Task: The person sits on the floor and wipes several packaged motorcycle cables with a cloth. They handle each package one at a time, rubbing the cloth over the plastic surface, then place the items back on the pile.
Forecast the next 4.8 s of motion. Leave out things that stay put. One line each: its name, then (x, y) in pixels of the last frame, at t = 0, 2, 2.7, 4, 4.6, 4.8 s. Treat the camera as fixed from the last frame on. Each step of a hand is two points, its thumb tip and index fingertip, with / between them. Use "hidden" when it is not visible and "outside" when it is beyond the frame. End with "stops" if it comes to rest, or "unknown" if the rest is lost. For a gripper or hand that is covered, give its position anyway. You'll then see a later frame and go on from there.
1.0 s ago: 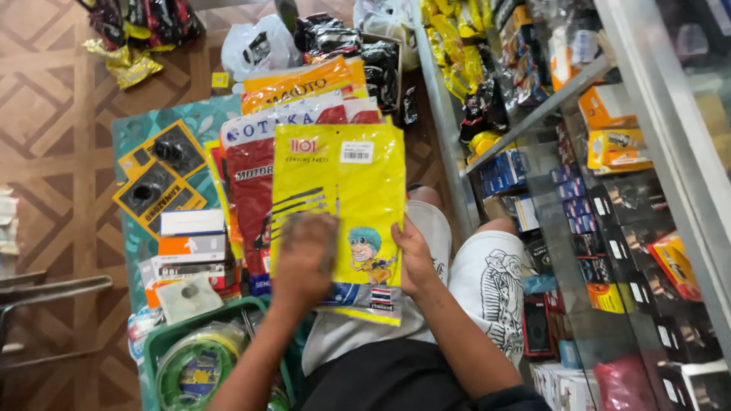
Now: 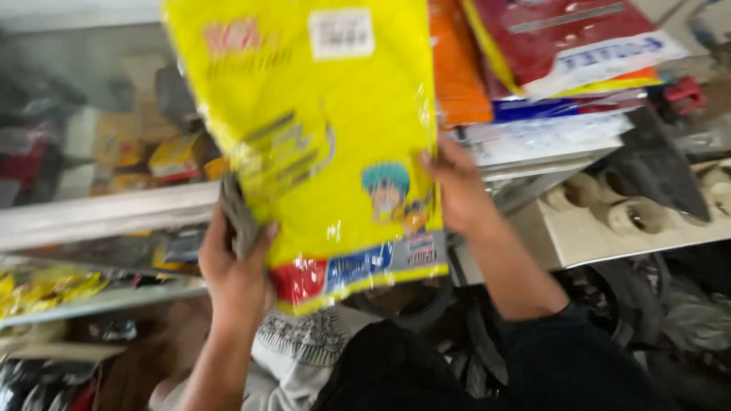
gray wiping cloth: (239, 217) outside outside outside outside outside
left hand: (272, 233)/(241, 190) outside outside outside outside outside

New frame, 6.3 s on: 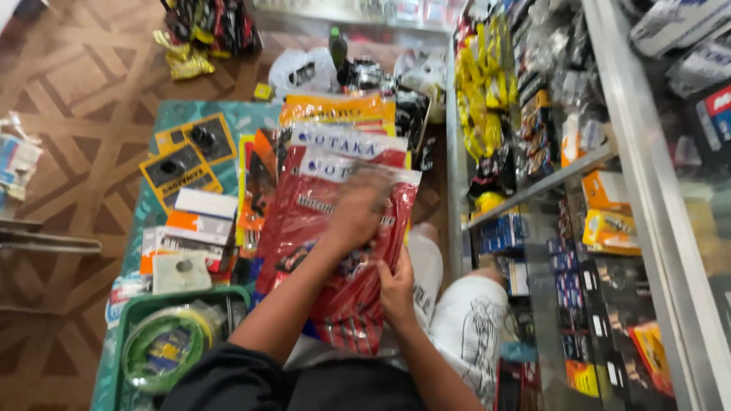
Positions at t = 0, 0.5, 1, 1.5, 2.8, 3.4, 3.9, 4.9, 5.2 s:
gray wiping cloth: (368, 188) (372, 188) (370, 186) (398, 199) (323, 162) (321, 245) (402, 217) (369, 198) (373, 266)
left hand: (374, 206)/(385, 189) (382, 206)/(398, 197) (383, 208)/(390, 213) (412, 223)/(421, 202) (341, 183)/(339, 152) (341, 272)/(335, 233) (409, 248)/(423, 222) (390, 217)/(384, 184) (385, 291)/(388, 258)
right hand: (373, 262)/(389, 234) (376, 266)/(391, 236) (378, 263)/(392, 234) (380, 263)/(390, 231) (386, 257)/(394, 231) (379, 266)/(386, 237) (388, 266)/(398, 236) (401, 249)/(403, 226) (400, 252)/(406, 227)

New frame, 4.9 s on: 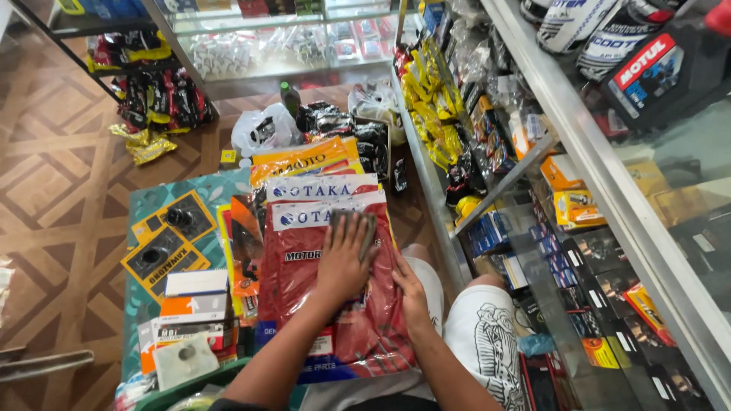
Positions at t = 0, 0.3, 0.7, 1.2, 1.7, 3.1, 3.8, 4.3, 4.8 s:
gray wiping cloth: (352, 233) (371, 299) (308, 264) (348, 325) (323, 234) (300, 328) (217, 302) (291, 270) (390, 242)
red Otaka cable package: (338, 285) (336, 287) (331, 283) (333, 283) (335, 290) (328, 280) (319, 300) (337, 304) (338, 306)
left hand: (375, 247)/(362, 216) (387, 320)/(383, 287) (336, 281)/(323, 248) (375, 355)/(364, 313) (352, 246)/(336, 219) (317, 347)/(313, 314) (254, 311)/(244, 290) (315, 282)/(296, 251) (406, 261)/(410, 239)
right hand: (394, 274)/(390, 251) (394, 277)/(393, 251) (389, 276)/(393, 251) (391, 275)/(395, 251) (386, 279)/(390, 255) (383, 287)/(382, 259) (381, 280)/(398, 225) (373, 288)/(375, 266) (377, 284)/(382, 258)

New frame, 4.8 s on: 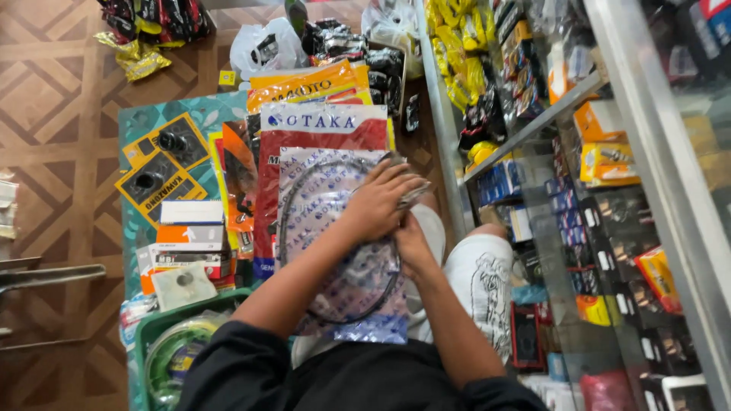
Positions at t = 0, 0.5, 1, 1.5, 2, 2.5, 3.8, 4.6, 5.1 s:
gray wiping cloth: (402, 183) (328, 182) (328, 171) (288, 160) (301, 169) (302, 286) (312, 173) (390, 244) (377, 191)
red Otaka cable package: (343, 244) (339, 247) (338, 244) (339, 246) (339, 247) (340, 235) (339, 231) (332, 199) (330, 193)
left hand: (417, 204)/(424, 181) (354, 182)/(353, 163) (349, 182)/(344, 149) (318, 166)/(294, 143) (321, 181)/(323, 150) (319, 304)/(312, 269) (328, 186)/(319, 155) (395, 258)/(402, 226) (398, 207)/(399, 175)
right hand: (384, 226)/(391, 200) (378, 232)/(387, 200) (377, 230)/(390, 197) (371, 230)/(384, 198) (377, 230)/(390, 202) (380, 227)/(386, 200) (375, 217)/(391, 189) (409, 158)/(386, 155) (411, 167)/(391, 165)

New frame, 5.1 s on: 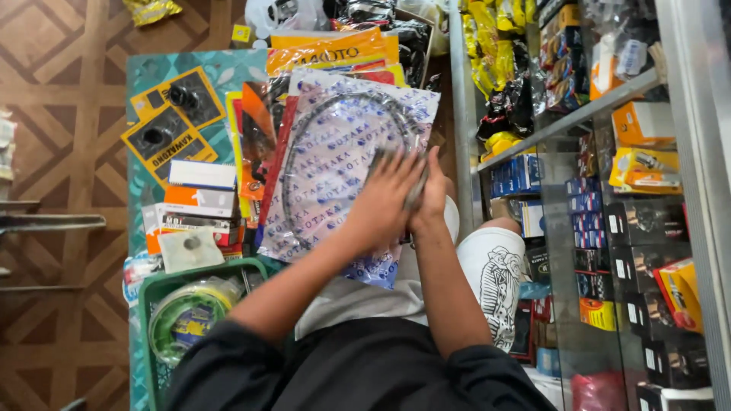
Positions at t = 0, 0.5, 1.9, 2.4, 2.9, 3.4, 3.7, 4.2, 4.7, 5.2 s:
gray wiping cloth: (397, 177) (398, 132) (323, 125) (329, 206) (357, 209) (390, 195) (404, 223) (556, 229) outside outside
red Otaka cable package: (345, 174) (348, 183) (354, 167) (361, 175) (361, 175) (389, 162) (449, 147) (717, 285) outside outside
left hand: (419, 196)/(424, 161) (425, 153)/(421, 120) (350, 139)/(337, 104) (345, 217)/(343, 184) (374, 230)/(381, 187) (422, 229)/(413, 179) (421, 257)/(424, 212) (569, 279)/(582, 232) outside outside
right hand: (435, 152)/(413, 147) (432, 155)/(415, 144) (407, 163)/(404, 152) (422, 172)/(419, 161) (431, 180)/(427, 169) (464, 177)/(441, 164) (478, 196)/(487, 160) outside outside outside

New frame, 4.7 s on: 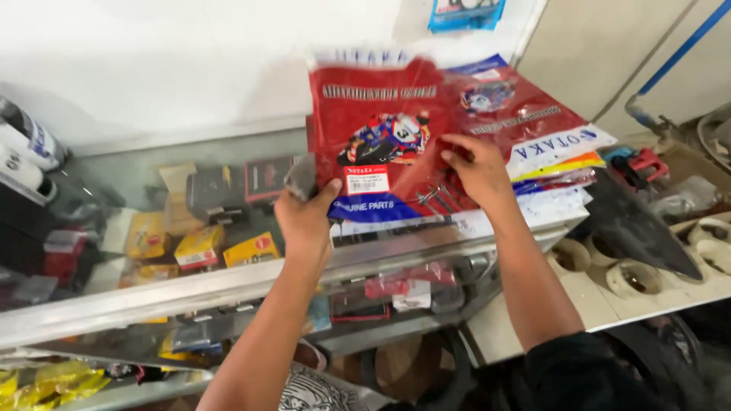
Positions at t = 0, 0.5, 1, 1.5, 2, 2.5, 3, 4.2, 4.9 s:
gray wiping cloth: (302, 178) (273, 180) outside outside outside outside outside outside outside
red Otaka cable package: (383, 137) (399, 103) hidden hidden hidden hidden hidden hidden hidden
left hand: (334, 187)/(320, 169) (273, 185)/(271, 179) outside outside outside outside outside outside outside
right hand: (446, 158)/(443, 140) (435, 128)/(437, 107) outside outside outside outside outside outside outside

